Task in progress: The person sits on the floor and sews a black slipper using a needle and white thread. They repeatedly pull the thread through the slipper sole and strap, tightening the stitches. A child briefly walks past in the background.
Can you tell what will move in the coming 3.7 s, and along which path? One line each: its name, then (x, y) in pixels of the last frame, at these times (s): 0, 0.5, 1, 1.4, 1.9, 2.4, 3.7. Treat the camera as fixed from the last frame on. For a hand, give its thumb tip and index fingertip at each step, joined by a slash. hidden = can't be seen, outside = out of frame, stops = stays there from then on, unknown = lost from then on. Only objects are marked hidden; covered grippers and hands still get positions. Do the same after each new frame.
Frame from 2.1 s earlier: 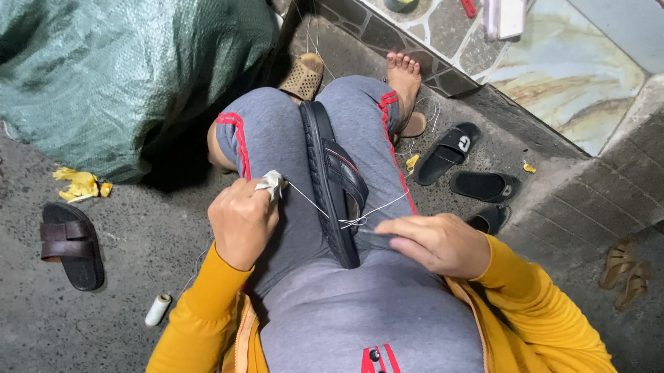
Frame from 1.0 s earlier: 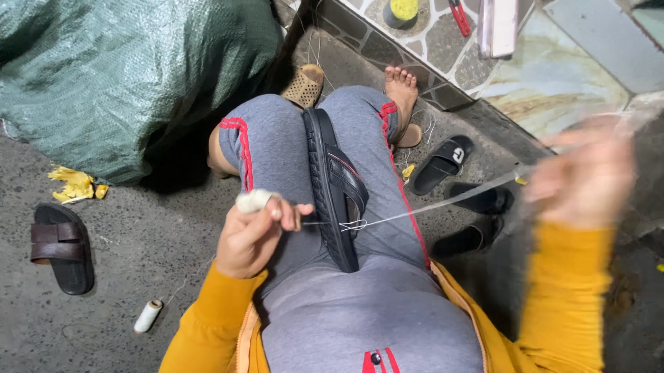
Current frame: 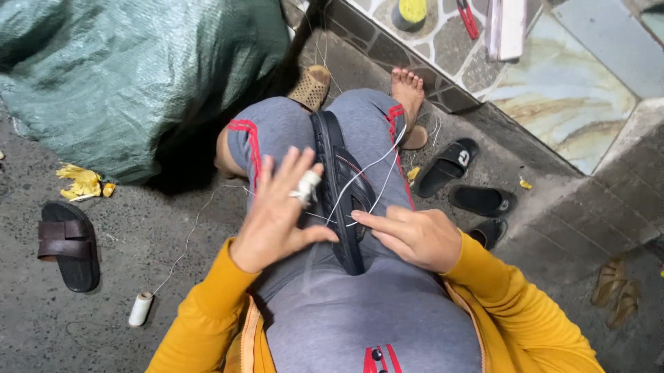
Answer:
wooden-handled sewing awl: (367, 220) (363, 217) (368, 217) (362, 220) (370, 221) (482, 197) outside
white sewing thread: (348, 192) (346, 187) (340, 202) (342, 235) (344, 229) (354, 215) (364, 215)
left hand: (337, 241)/(321, 165) (346, 250)/(325, 165) (320, 240)/(309, 198) (309, 235)/(321, 237) (330, 229)/(325, 223) (283, 189)/(269, 201) (278, 241)/(280, 247)
right hand: (378, 230)/(354, 215) (374, 225)/(348, 218) (365, 226)/(350, 172) (365, 226)/(348, 215) (389, 223)/(358, 214) (484, 178)/(488, 132) (659, 158)/outside

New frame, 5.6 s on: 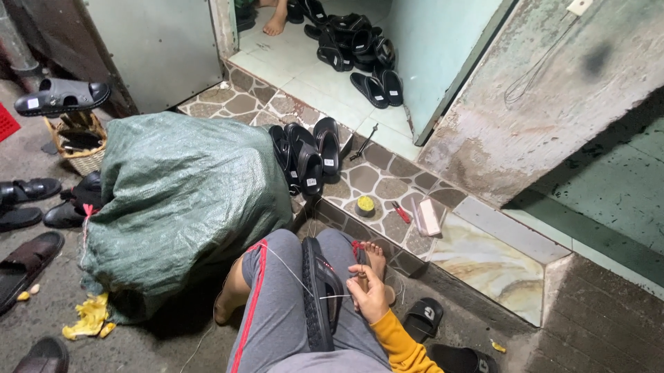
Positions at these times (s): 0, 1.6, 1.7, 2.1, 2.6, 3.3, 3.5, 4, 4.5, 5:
black flip-flop slipper: (320, 293) (320, 293) (320, 293) (319, 294) (317, 296) (319, 295) (326, 307) (330, 298) (323, 299) (321, 293)
wooden-handled sewing awl: (360, 284) (366, 282) (365, 281) (357, 292) (352, 300) (344, 311) (345, 324) (354, 321) (340, 323) (335, 322)
white sewing thread: (324, 294) (309, 292) (302, 289) (324, 302) (305, 306) (279, 311) (276, 319) (331, 321) (314, 322) (314, 324)
right hand: (349, 281)/(351, 272) (353, 283)/(357, 267) (352, 283)/(357, 268) (351, 286)/(350, 277) (332, 306)/(329, 296) (329, 321)/(330, 310) (331, 332)/(333, 326) (344, 327)/(340, 306) (348, 323)/(330, 316) (341, 326)/(326, 321)

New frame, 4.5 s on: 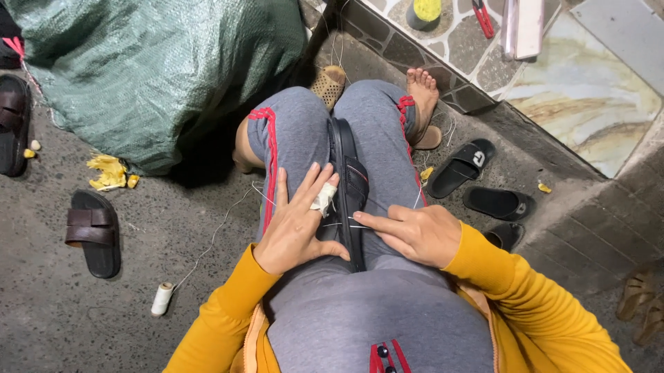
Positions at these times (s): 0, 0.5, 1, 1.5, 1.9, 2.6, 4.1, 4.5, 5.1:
wooden-handled sewing awl: (371, 227) (365, 220) (367, 227) (364, 218) (377, 213) (380, 231) (394, 232) (391, 198) (368, 210)
white sewing thread: (337, 224) (338, 220) (337, 230) (337, 216) (352, 215) (358, 218) (363, 209) (321, 175) (362, 199)
left hand: (351, 258)/(337, 173) (355, 253)/(335, 169) (324, 248)/(310, 251) (325, 217)/(328, 216) (338, 220)/(331, 217) (324, 207)/(302, 221) (311, 193)/(319, 204) (282, 57)/(287, 79) (341, 234)/(327, 151)
right hand: (383, 229)/(358, 217) (372, 225)/(353, 216) (366, 235)/(351, 223) (368, 228)/(349, 219) (397, 224)/(366, 212) (385, 238)/(371, 226) (383, 241)/(377, 226) (393, 194)/(389, 181) (375, 220)/(354, 204)

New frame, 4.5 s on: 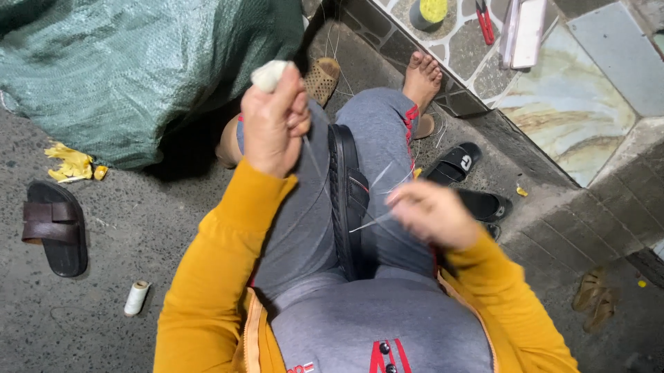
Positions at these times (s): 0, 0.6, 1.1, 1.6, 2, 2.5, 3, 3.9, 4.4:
wooden-handled sewing awl: (394, 214) (373, 230) (370, 225) (379, 224) (378, 223) (390, 242) (381, 234) (380, 230) (603, 174)
white sewing thread: (327, 192) (368, 218) (374, 212) (370, 218) (344, 224) (358, 222) (374, 221) (361, 224) (370, 228)
left hand: (293, 64)/(297, 88) (345, 254)/(335, 168) (346, 251)/(330, 205) (332, 249)/(333, 253) (334, 233)/(333, 228) (297, 202)/(292, 213) (368, 247)/(338, 254) (331, 239)/(304, 245) (302, 224)/(305, 234)
right hand: (397, 210)/(393, 196) (380, 240)/(360, 223) (365, 236)/(351, 225) (372, 233)/(352, 224) (374, 234)/(352, 224) (405, 253)/(378, 236) (391, 246)/(372, 228) (390, 242)/(374, 227) (620, 182)/(622, 155)

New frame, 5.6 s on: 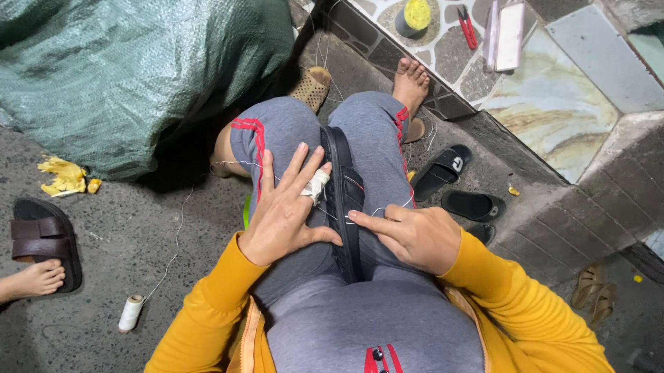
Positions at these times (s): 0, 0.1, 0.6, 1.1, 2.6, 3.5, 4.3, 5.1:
wooden-handled sewing awl: (365, 223) (365, 222) (360, 215) (361, 218) (376, 221) (373, 231) (375, 230) (379, 226)
white sewing thread: (348, 218) (345, 217) (362, 209) (335, 229) (357, 218) (354, 219) (356, 220) (360, 220)
left hand: (343, 245)/(331, 165) (343, 246)/(330, 164) (347, 241)/(329, 164) (325, 259)/(322, 256) (306, 185)/(311, 162) (333, 245)/(309, 250) (329, 231)/(330, 243) (317, 219)/(330, 240)
right hand: (379, 230)/(348, 216) (377, 230)/(348, 215) (364, 223)/(343, 214) (361, 225)/(346, 216) (391, 235)/(372, 218) (384, 238)/(371, 227) (382, 236)/(369, 229) (385, 234)/(377, 225)

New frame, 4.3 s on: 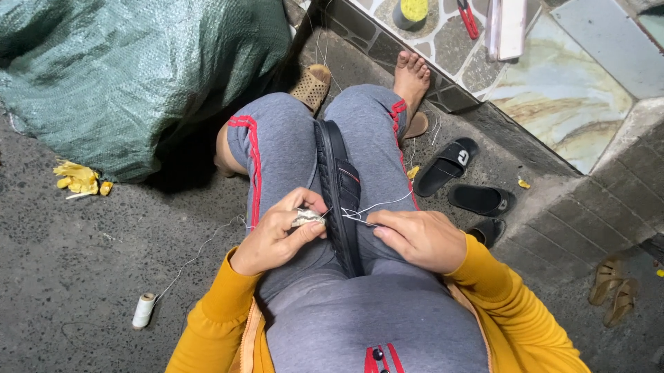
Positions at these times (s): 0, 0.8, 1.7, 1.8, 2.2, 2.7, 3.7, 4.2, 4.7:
wooden-handled sewing awl: (371, 224) (375, 220) (592, 147) (630, 151) (381, 233) (375, 212) (355, 204) (359, 206) (403, 215)
white sewing thread: (351, 213) (354, 213) (357, 212) (359, 211) (350, 217) (339, 204) (359, 195) (332, 205) (349, 206)
left hand: (322, 225)/(324, 236) (308, 213)/(323, 233) (295, 194)/(317, 211) (294, 186)/(317, 204) (310, 134)/(328, 169) (251, 139)/(237, 152) (331, 230)/(315, 194) (315, 209)/(314, 214) (305, 204)/(301, 214)
right hand: (378, 229)/(366, 223) (381, 227)/(373, 219) (595, 155)/(612, 149) outside (365, 236)/(365, 234) (381, 215)/(358, 196) (354, 214)/(341, 208) (359, 216)/(343, 206) (430, 226)/(400, 213)

